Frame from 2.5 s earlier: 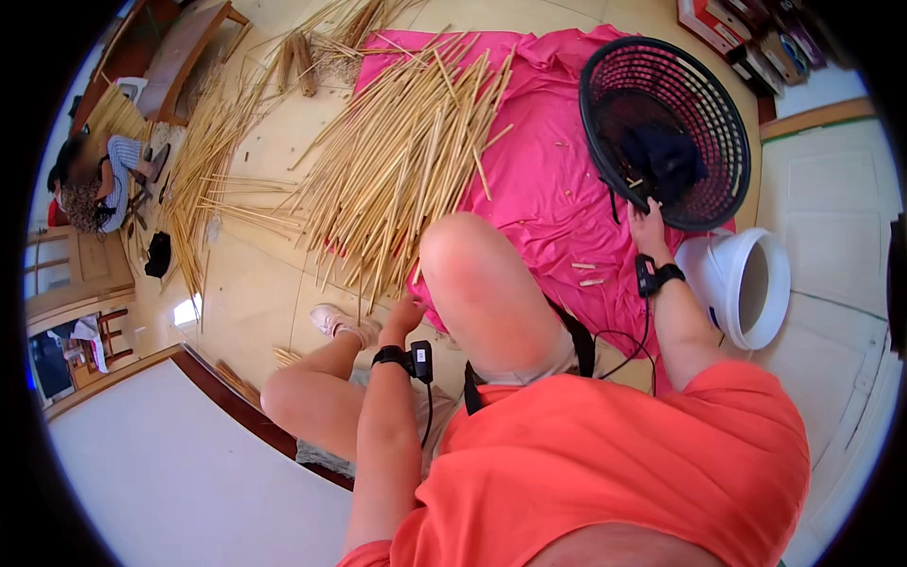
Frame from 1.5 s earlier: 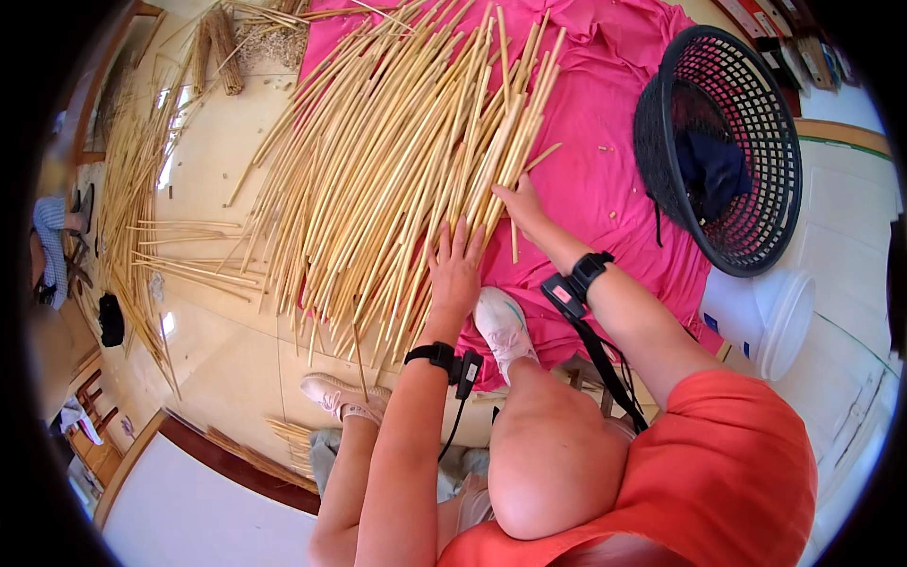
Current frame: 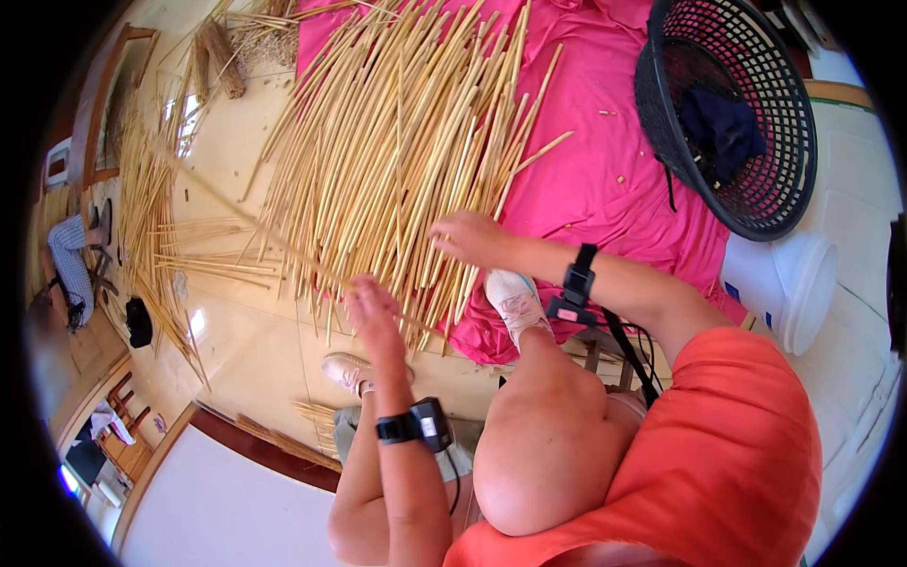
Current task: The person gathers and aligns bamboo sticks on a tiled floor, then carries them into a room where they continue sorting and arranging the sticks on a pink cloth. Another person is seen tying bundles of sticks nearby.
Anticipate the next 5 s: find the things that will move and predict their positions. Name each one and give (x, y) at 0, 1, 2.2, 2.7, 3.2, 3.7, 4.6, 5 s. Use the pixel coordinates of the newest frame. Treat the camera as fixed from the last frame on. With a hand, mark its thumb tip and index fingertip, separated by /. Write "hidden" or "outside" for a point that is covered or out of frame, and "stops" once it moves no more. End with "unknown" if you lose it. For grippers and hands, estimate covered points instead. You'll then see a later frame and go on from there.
bunch of bamboo sticks: (291, 248) (277, 474) (275, 357) (243, 438) (312, 322) (385, 278) (438, 239) (443, 231)
left hand: (361, 281)/(374, 281) (213, 457)/(223, 441) (281, 367)/(295, 338) (196, 418)/(217, 412) (315, 319)/(334, 325) (404, 299)/(418, 298) (471, 270)/(482, 261) (465, 262)/(473, 249)
right hand: (436, 246)/(435, 236) (497, 206)/(488, 204) (275, 267)/(273, 260) (481, 223)/(477, 218) (493, 214)/(484, 212) (552, 220)/(545, 215) (469, 241)/(463, 240) (458, 237)/(452, 233)

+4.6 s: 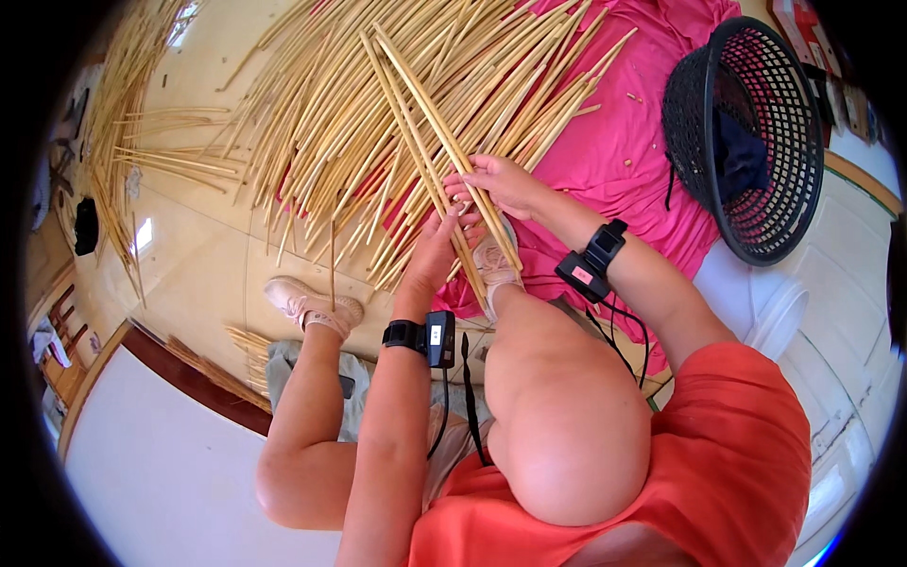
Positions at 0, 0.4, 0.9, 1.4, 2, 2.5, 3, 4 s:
bunch of bamboo sticks: (425, 167) (434, 159) (418, 188) (403, 190) (404, 193) (409, 186) (432, 169) (361, 170)
left hand: (455, 209)/(467, 202) (451, 198)/(461, 186) (435, 232)/(444, 226) (425, 234)/(432, 231) (432, 235)/(436, 231) (432, 238)/(437, 230) (445, 217)/(452, 212) (401, 239)/(403, 227)
right hand: (461, 176)/(452, 175) (449, 169)/(441, 164) (437, 221)/(428, 220) (505, 153)/(497, 139) (535, 178)/(532, 159) (546, 176)/(545, 165) (504, 201)/(499, 190) (557, 144)/(563, 154)

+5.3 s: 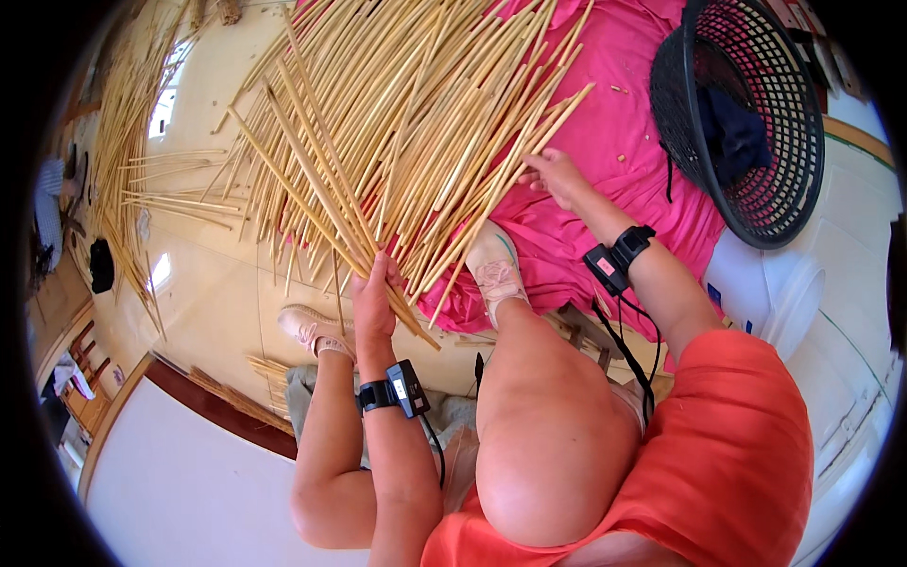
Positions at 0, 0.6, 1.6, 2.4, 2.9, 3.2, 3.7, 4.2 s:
bunch of bamboo sticks: (336, 213) (377, 202) (340, 202) (357, 200) (357, 205) (354, 203) (373, 193) (351, 200)
left hand: (382, 253)/(385, 247) (409, 239)/(419, 234) (384, 242)/(390, 245) (399, 239)/(406, 246) (400, 242)/(403, 239) (398, 240)/(401, 237) (411, 242)/(415, 232) (393, 247)/(402, 248)
right hand: (524, 153)/(524, 158) (505, 128)/(501, 135) (479, 177)/(461, 143) (482, 114)/(480, 103) (473, 122)/(485, 119) (458, 118)/(467, 128) (461, 160)/(462, 165) (469, 96)/(481, 95)

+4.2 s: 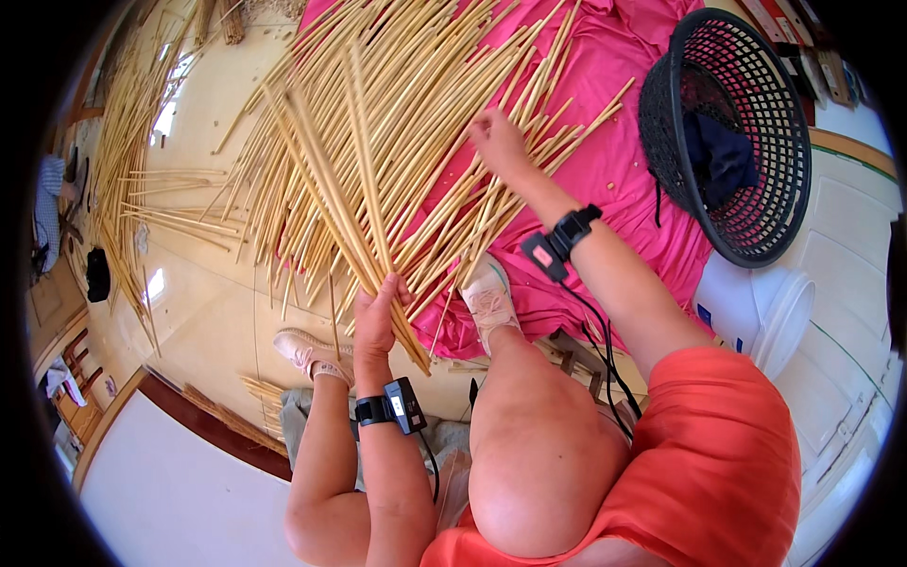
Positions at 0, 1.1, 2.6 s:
bunch of bamboo sticks: (350, 227) (340, 221) (444, 227)
left hand: (390, 274)/(398, 275) (382, 262)/(394, 266) (448, 296)/(465, 284)
right hand: (467, 126)/(479, 125) (587, 61)/(580, 50) (436, 200)/(414, 188)

